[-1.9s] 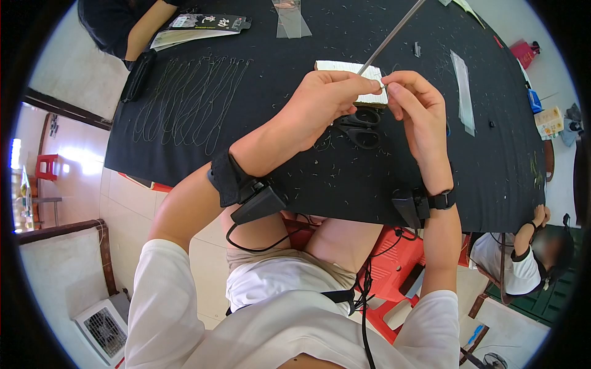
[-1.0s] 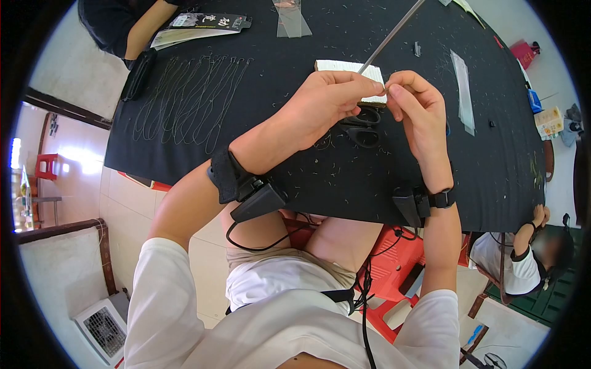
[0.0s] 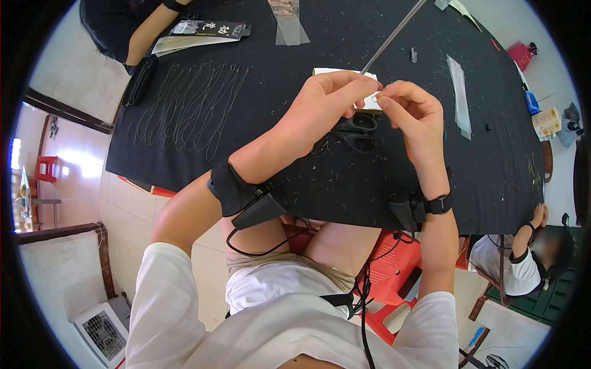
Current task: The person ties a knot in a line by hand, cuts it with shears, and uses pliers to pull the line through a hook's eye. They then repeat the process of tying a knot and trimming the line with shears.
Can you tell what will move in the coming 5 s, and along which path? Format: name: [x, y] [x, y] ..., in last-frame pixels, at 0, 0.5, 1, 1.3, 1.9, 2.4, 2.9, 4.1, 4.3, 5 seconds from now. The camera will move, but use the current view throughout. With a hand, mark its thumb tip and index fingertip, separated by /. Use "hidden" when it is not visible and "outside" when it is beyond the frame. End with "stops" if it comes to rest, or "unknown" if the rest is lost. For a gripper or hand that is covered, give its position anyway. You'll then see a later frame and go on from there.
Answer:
fishing hook with thin line: [380, 90] [371, 100] [357, 119] [348, 150] [350, 144] [351, 147] [349, 146] [352, 154] [358, 124] [366, 112]
left hand: [373, 85]/[378, 92] [374, 93]/[381, 93] [353, 80]/[391, 88] [347, 81]/[390, 68] [349, 84]/[367, 75] [326, 41]/[322, 70] [303, 42]/[360, 30] [260, 24]/[350, 2] [314, 45]/[373, 20] [351, 111]/[360, 98]
right hand: [385, 99]/[383, 90] [375, 108]/[373, 103] [366, 122]/[364, 117] [357, 155]/[354, 150] [359, 147]/[358, 143] [360, 150]/[359, 146] [359, 151]/[358, 146] [364, 158]/[363, 154] [367, 132]/[370, 129] [371, 117]/[378, 117]

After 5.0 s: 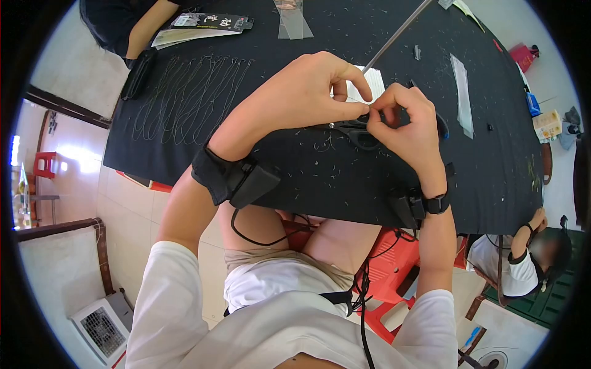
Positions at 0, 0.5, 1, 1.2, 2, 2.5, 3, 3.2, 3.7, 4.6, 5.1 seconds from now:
fishing hook with thin line: [370, 107] [367, 106] [360, 96] [367, 93] [373, 93] stops
left hand: [356, 106]/[365, 93] [358, 104]/[355, 99] [351, 96]/[348, 90] [359, 92]/[354, 88] [371, 84]/[368, 86] [371, 85]/[368, 83] [363, 86]/[359, 84] [361, 86]/[358, 84] [364, 90]/[360, 85] [365, 94]/[358, 88] [364, 88]/[360, 85]
right hand: [376, 113]/[383, 113] [368, 114]/[375, 112] [369, 107]/[369, 97] [382, 98]/[380, 89] [374, 103]/[375, 94] [379, 99]/[380, 93] [382, 96]/[383, 90] [383, 99]/[383, 95] stops

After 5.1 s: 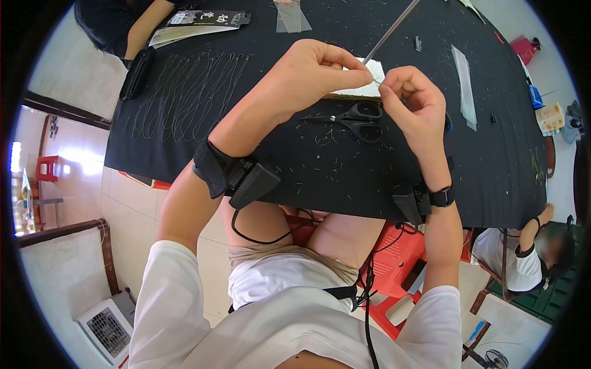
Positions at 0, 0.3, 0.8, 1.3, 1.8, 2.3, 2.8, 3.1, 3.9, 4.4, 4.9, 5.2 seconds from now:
fishing hook with thin line: [377, 82] [379, 84] [379, 84] [379, 82] [375, 82] [379, 84] [377, 85] [376, 82] [357, 62] [352, 72] stops
pliers with black and blue handles: [449, 122] [449, 122] [449, 122] [449, 122] [449, 122] [449, 122] [449, 122] [436, 101] [420, 80] [401, 93] [394, 98] [394, 98]
left hand: [364, 78]/[361, 75] [366, 83]/[359, 78] [366, 87]/[361, 82] [371, 80]/[368, 79] [368, 76]/[365, 75] [369, 81]/[366, 79] [369, 82]/[364, 80] [367, 78]/[364, 76] [348, 61]/[346, 61] [345, 70]/[339, 69] [344, 76]/[339, 70] [344, 75]/[339, 71]
right hand: [382, 91]/[384, 86] [385, 90]/[385, 84] [387, 86]/[385, 80] [383, 92]/[385, 84] [380, 93]/[384, 84] [382, 92]/[384, 85] [426, 100]/[426, 92] [434, 111]/[438, 102] [471, 114]/[438, 135] [442, 90]/[421, 118] [440, 89]/[417, 122] [440, 90]/[417, 123]

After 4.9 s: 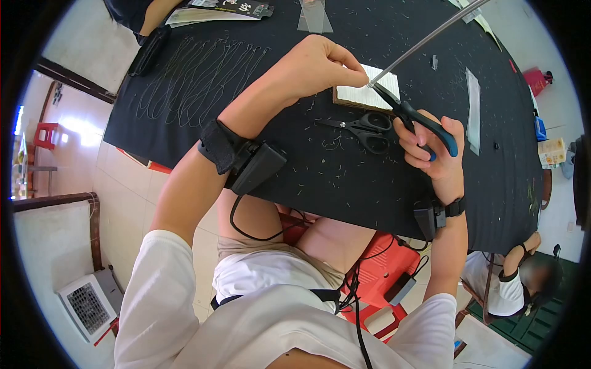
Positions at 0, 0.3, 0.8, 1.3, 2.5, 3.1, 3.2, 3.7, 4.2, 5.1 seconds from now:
fishing hook with thin line: [369, 85] [370, 85] [370, 85] [370, 86] [368, 87] [369, 90] [369, 90] [370, 92] [370, 92] [380, 96]
pliers with black and blue handles: [410, 116] [410, 116] [409, 117] [407, 117] [422, 120] [412, 120] [411, 120] [409, 123] [408, 123] [448, 113]
left hand: [362, 85]/[357, 78] [362, 85]/[356, 79] [362, 86]/[359, 80] [362, 86]/[358, 80] [362, 82]/[356, 76] [362, 84]/[357, 80] [361, 86]/[358, 82] [362, 88]/[359, 84] [362, 90]/[358, 83] [371, 92]/[364, 88]
right hand: [453, 113]/[426, 141] [453, 114]/[426, 142] [449, 114]/[425, 142] [443, 117]/[422, 142] [458, 139]/[431, 151] [446, 123]/[425, 144] [445, 124]/[425, 145] [439, 127]/[420, 145] [436, 130]/[419, 146] [479, 136]/[455, 146]

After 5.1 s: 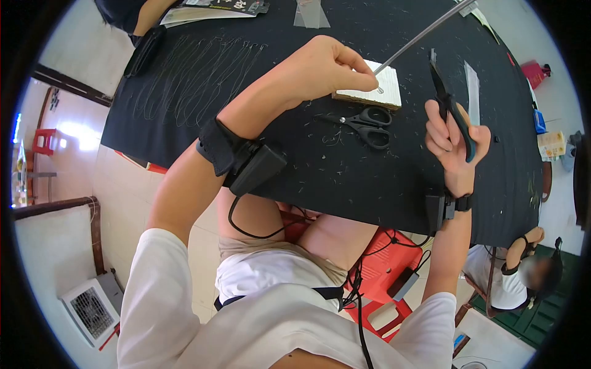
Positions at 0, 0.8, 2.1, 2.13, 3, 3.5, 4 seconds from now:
fishing hook with thin line: [380, 89] [380, 87] [373, 71] [373, 67] [370, 41] [367, 35] [369, 36]
pliers with black and blue handles: [449, 105] [436, 101] [420, 72] stops
black scissors: [361, 124] [361, 124] [374, 130] [380, 130] [409, 71] [401, 77] [399, 76]
left hand: [370, 85]/[363, 82] [370, 80]/[365, 79] [369, 71]/[366, 72] [368, 68]/[366, 69] [360, 34]/[362, 40] [357, 29]/[358, 37] [358, 30]/[362, 37]
right hand: [481, 128]/[457, 139] [434, 100]/[438, 113] [389, 144]/[393, 126] [395, 147]/[399, 128] [394, 98]/[401, 76] [405, 102]/[423, 83] [402, 102]/[419, 88]

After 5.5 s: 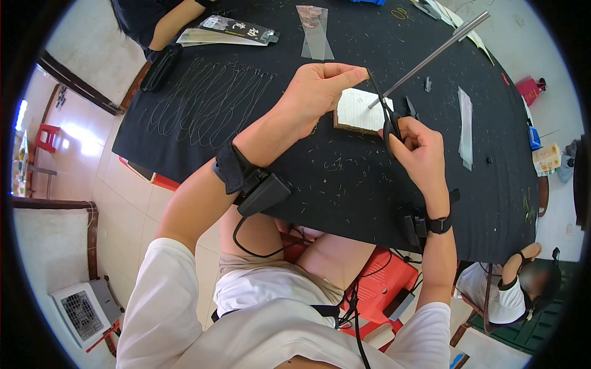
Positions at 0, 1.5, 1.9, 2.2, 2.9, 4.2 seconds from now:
right hand: [388, 138]/[397, 137] [389, 139]/[403, 142] [390, 138]/[404, 142] [388, 139]/[405, 144] [390, 139]/[404, 144] [384, 140]/[401, 149]

